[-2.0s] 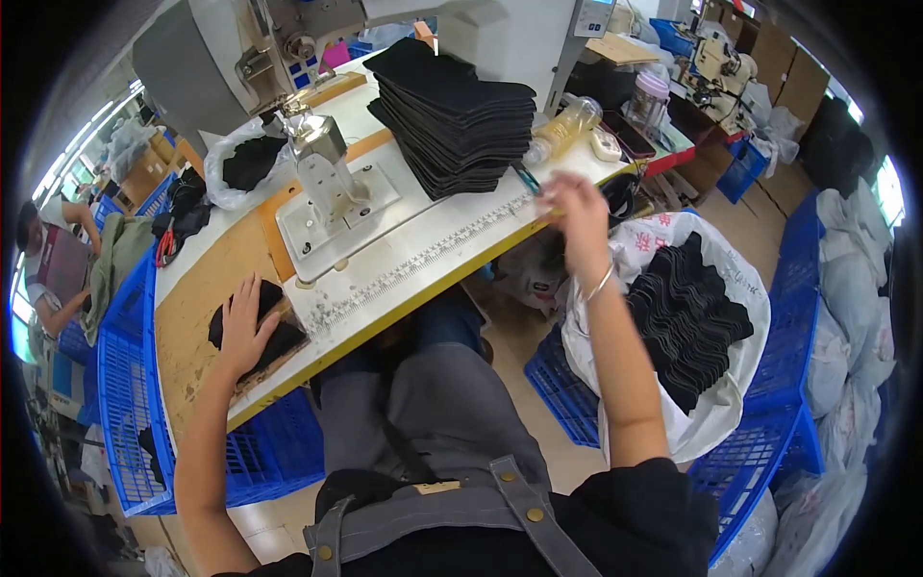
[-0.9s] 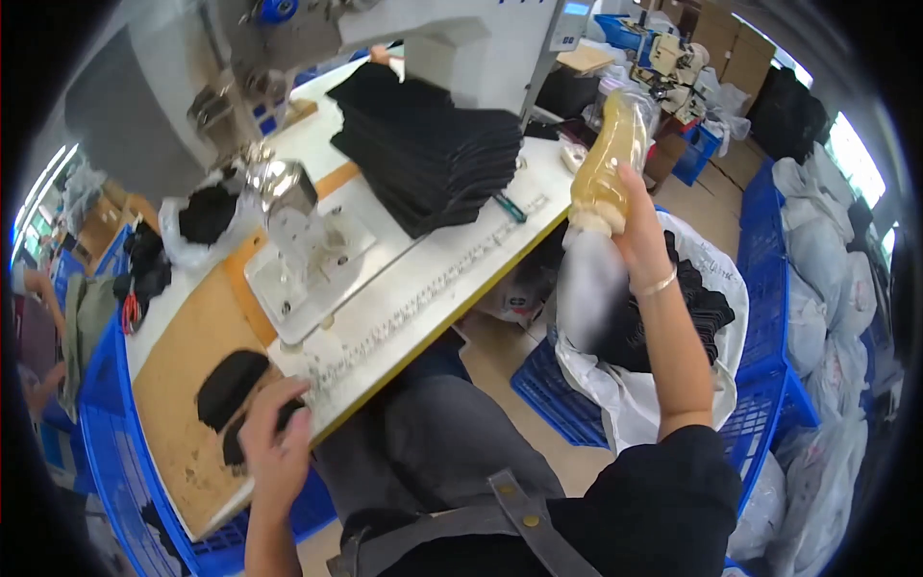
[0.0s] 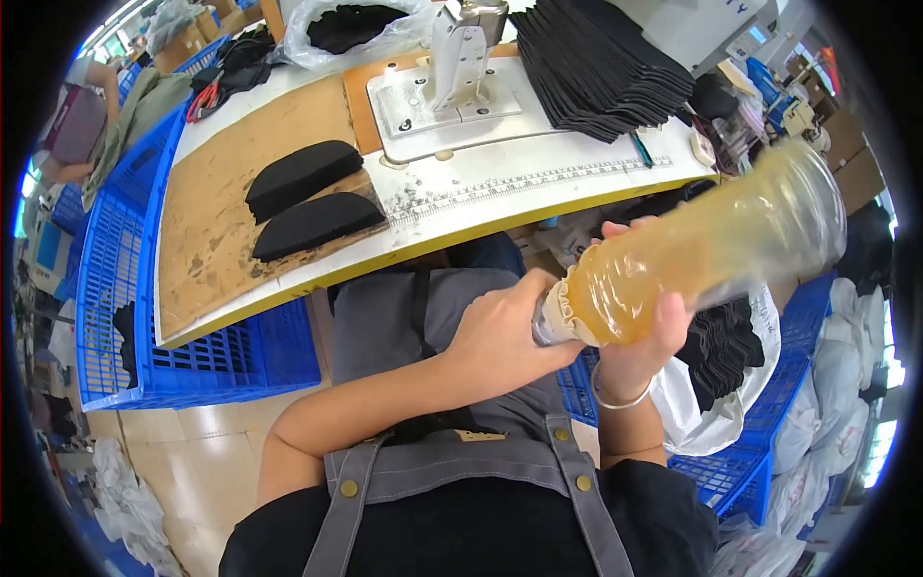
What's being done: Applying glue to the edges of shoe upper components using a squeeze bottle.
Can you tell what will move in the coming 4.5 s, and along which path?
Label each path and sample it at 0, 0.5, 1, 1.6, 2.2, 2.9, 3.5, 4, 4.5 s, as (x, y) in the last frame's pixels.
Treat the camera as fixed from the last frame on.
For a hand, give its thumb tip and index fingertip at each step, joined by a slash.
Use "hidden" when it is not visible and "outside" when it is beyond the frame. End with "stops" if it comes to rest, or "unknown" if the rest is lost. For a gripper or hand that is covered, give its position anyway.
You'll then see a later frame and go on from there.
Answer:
clear squeeze bottle of yellow glue: (695, 248) (648, 242) (615, 255) (627, 259) (626, 264) (631, 254) (630, 257) (629, 260) (622, 268)
small clear plastic cap: (547, 323) (544, 343) (546, 331) (571, 293) (586, 267) (633, 278) hidden hidden (585, 265)
left hand: (573, 347)/(555, 303) (560, 365)/(556, 327) (578, 363)/(565, 320) (582, 332)/(569, 255) (618, 317)/(591, 241) (626, 325)/(655, 248) (647, 299)/(658, 272) (606, 304)/(644, 280) (597, 313)/(593, 240)
right hand: (672, 289)/(656, 213) (684, 252)/(624, 214) (657, 238)/(598, 215) (668, 254)/(618, 220) (664, 264)/(623, 228) (649, 259)/(618, 229) (581, 274)/(588, 245) (652, 261)/(632, 242) (643, 263)/(616, 238)

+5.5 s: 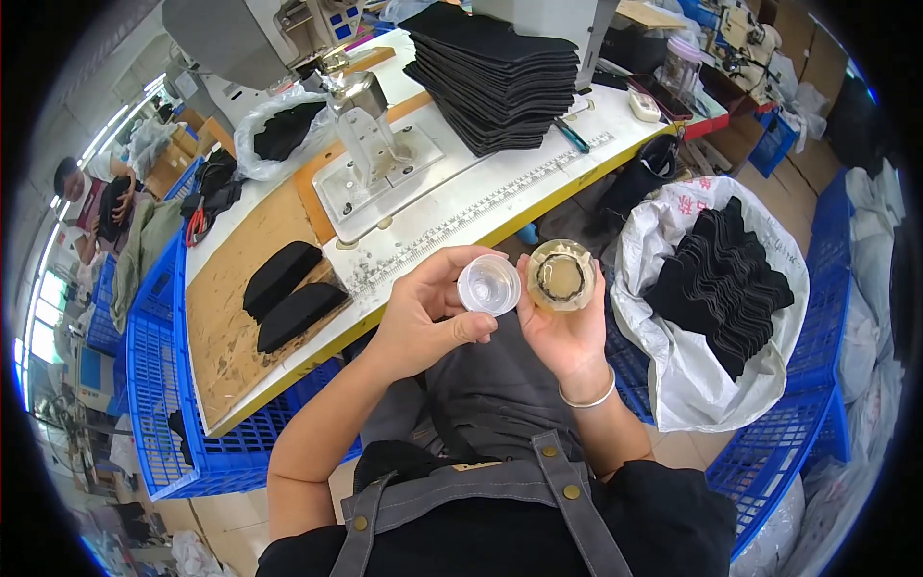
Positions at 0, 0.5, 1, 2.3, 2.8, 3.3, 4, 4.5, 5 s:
clear squeeze bottle of yellow glue: (561, 276) (553, 269) (543, 260) (565, 272) (586, 277) (581, 277) (573, 279) (580, 289) (587, 292)
small clear plastic cap: (489, 286) (461, 273) (445, 294) (474, 180) (496, 180) (481, 177) (463, 149) (602, 148) hidden
left hand: (498, 323)/(493, 254) (436, 264)/(466, 249) (412, 278)/(459, 260) (486, 198)/(481, 164) (489, 163)/(499, 178) (497, 187)/(482, 165) (473, 157)/(450, 144) (605, 163)/(590, 139) (592, 131)/(578, 112)
right hand: (596, 259)/(555, 247) (603, 256)/(553, 236) (596, 253)/(546, 235) (595, 263)/(542, 247) (611, 271)/(566, 255) (611, 269)/(560, 257) (604, 269)/(556, 259) (609, 279)/(569, 267) (618, 287)/(578, 276)

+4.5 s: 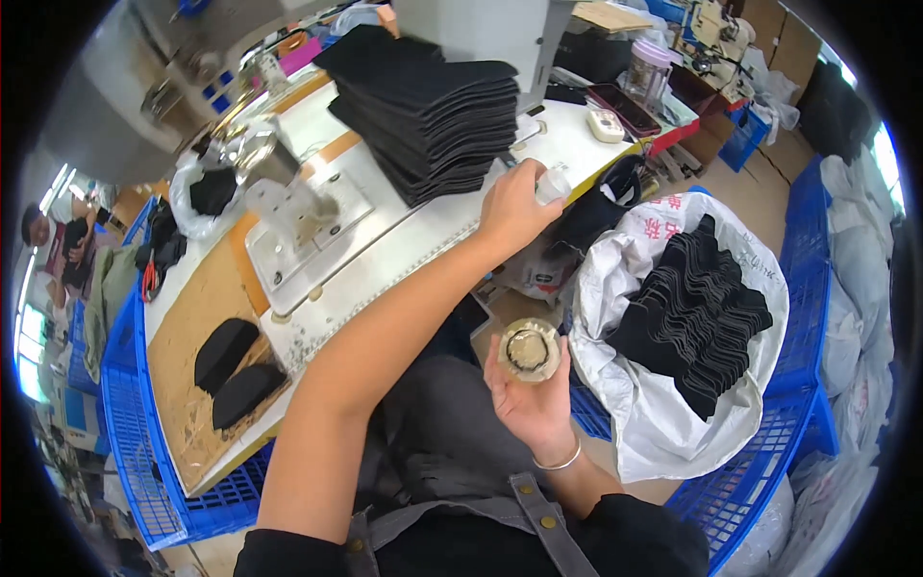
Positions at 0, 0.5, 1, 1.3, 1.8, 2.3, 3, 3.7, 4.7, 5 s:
clear squeeze bottle of yellow glue: (529, 351) (539, 347) (547, 337) (566, 333) (328, 353) (172, 344) (190, 342) (207, 286) (165, 366) (176, 365)
left hand: (557, 202)/(539, 174) (544, 156)/(528, 136) (547, 162)/(515, 125) (470, 327)/(465, 281) (238, 431)/(228, 418) (242, 431)/(231, 424) (246, 431)/(239, 428) (245, 435)/(234, 426) stops
right hand: (562, 337)/(515, 329) (574, 338)/(529, 329) (576, 327)/(535, 318) (593, 327)/(543, 312) (352, 340)/(304, 315) (189, 400)/(190, 332) (229, 415)/(201, 366) (228, 362)/(224, 281) (197, 426)/(179, 371) (214, 427)/(185, 382)

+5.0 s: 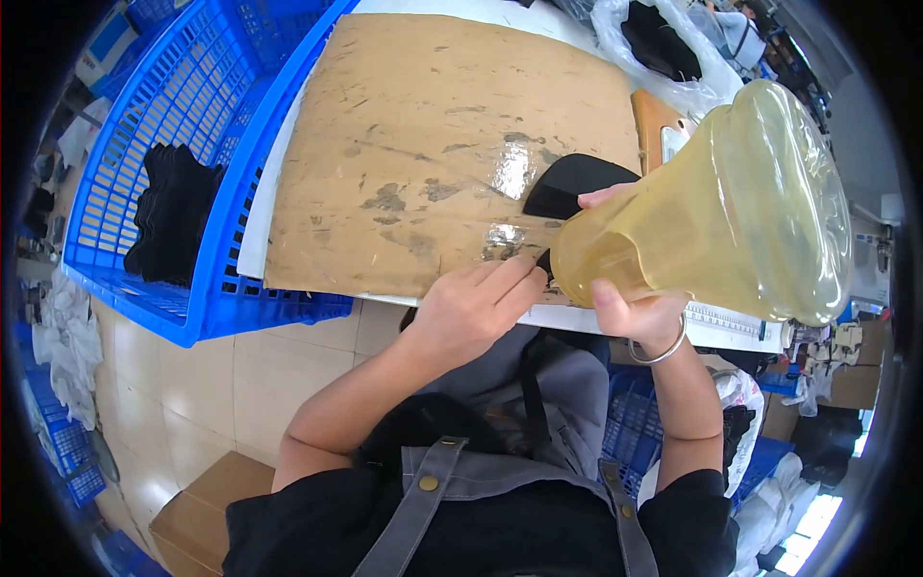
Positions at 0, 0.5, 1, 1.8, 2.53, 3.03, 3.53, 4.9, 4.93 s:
clear squeeze bottle of yellow glue: (702, 224) (720, 217) (739, 241) (794, 296) (740, 277) (775, 309) (759, 296) (735, 359) (734, 359)
left hand: (517, 301)/(536, 275) (513, 290)/(531, 276) (523, 286)/(533, 276) (521, 292)/(535, 278) (520, 287)/(534, 276) (517, 283)/(531, 273) (517, 284)/(531, 275) (634, 319)/(665, 273) (637, 317)/(671, 274)
right hand: (575, 288)/(605, 195) (596, 281)/(631, 200) (637, 275)/(680, 217) (750, 302)/(778, 236) (645, 308)/(673, 246) (688, 344)/(729, 242) (684, 312)/(721, 266) (753, 385)/(745, 335) (750, 385)/(740, 334)

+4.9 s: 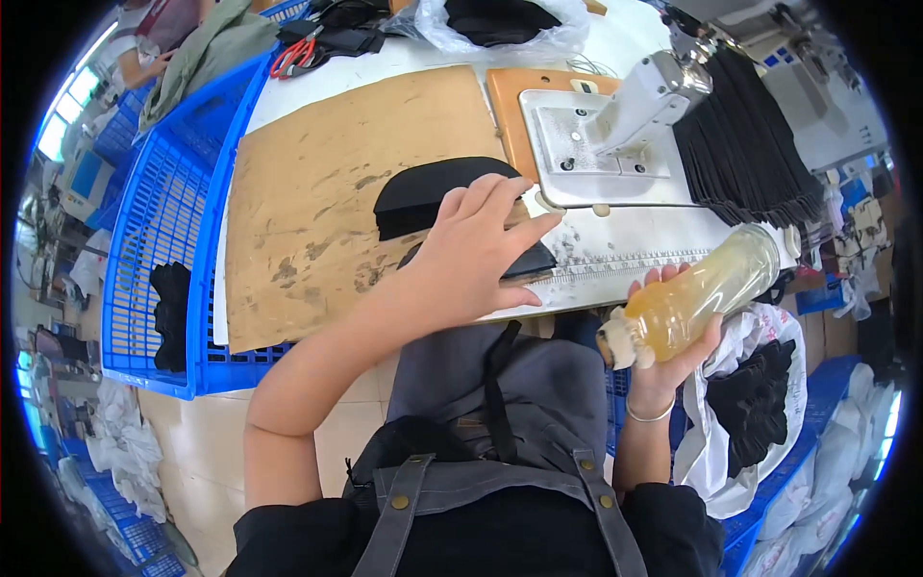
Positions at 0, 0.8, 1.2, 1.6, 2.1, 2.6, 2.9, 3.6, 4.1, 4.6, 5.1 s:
clear squeeze bottle of yellow glue: (692, 297) (664, 285) (619, 249) (626, 249) (673, 268) (669, 273) (634, 207) (458, 166) (621, 172) (480, 190) (650, 204)
black half-moon fabric piece: (525, 260) (490, 250) (450, 215) (209, 109) (268, 133) stops
left hand: (525, 292)/(538, 235) (522, 265)/(512, 229) (458, 226)/(437, 218) (218, 112)/(208, 117) (306, 112)/(290, 106) (302, 123)/(290, 95) (396, 302)/(402, 269) (400, 320)/(403, 289) (398, 314)/(405, 292) (400, 309)/(403, 292) (398, 306)/(401, 289)
right hand: (725, 320)/(691, 265) (686, 321)/(635, 252) (656, 279)/(592, 220) (667, 274)/(608, 219) (707, 296)/(660, 228) (702, 306)/(652, 234) (609, 252)/(611, 169) (391, 291)/(387, 201) (548, 242)/(585, 181) (393, 305)/(396, 223) (564, 278)/(593, 202)

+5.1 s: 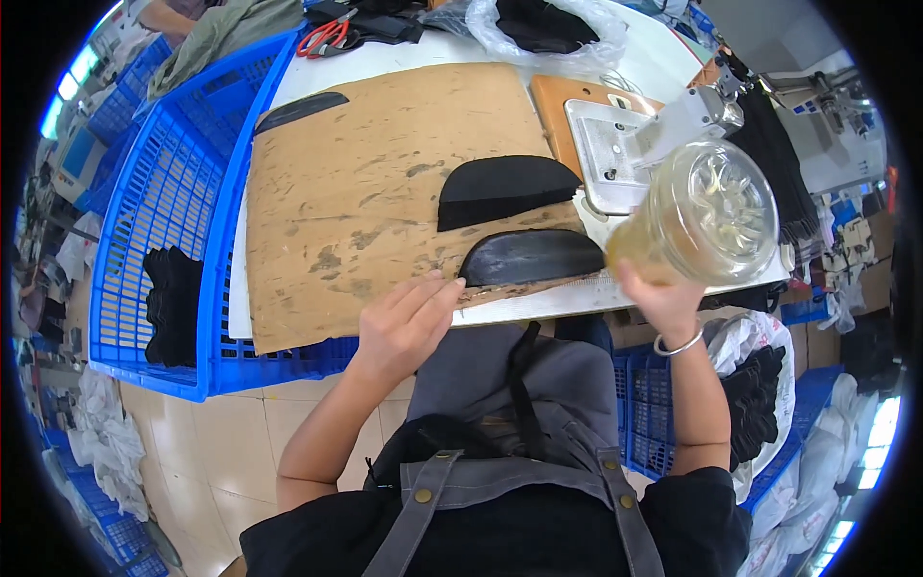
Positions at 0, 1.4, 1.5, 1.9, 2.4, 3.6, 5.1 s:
clear squeeze bottle of yellow glue: (692, 219) (684, 273) (673, 264) (667, 257) (677, 265) (680, 220) (737, 244)
black half-moon fabric piece: (531, 257) (561, 242) (557, 241) (318, 140) (298, 148) stops
left hand: (448, 302)/(456, 286) (561, 254)/(554, 244) (558, 251)/(550, 242) (305, 123)/(298, 130) (328, 145)/(323, 143) (441, 320)/(455, 268) (452, 332)/(459, 288)
right hand: (612, 280)/(643, 213) (703, 298)/(657, 239) (695, 284)/(646, 230) (692, 278)/(644, 226) (703, 290)/(656, 230) (649, 257)/(646, 188) (659, 246)/(700, 199)

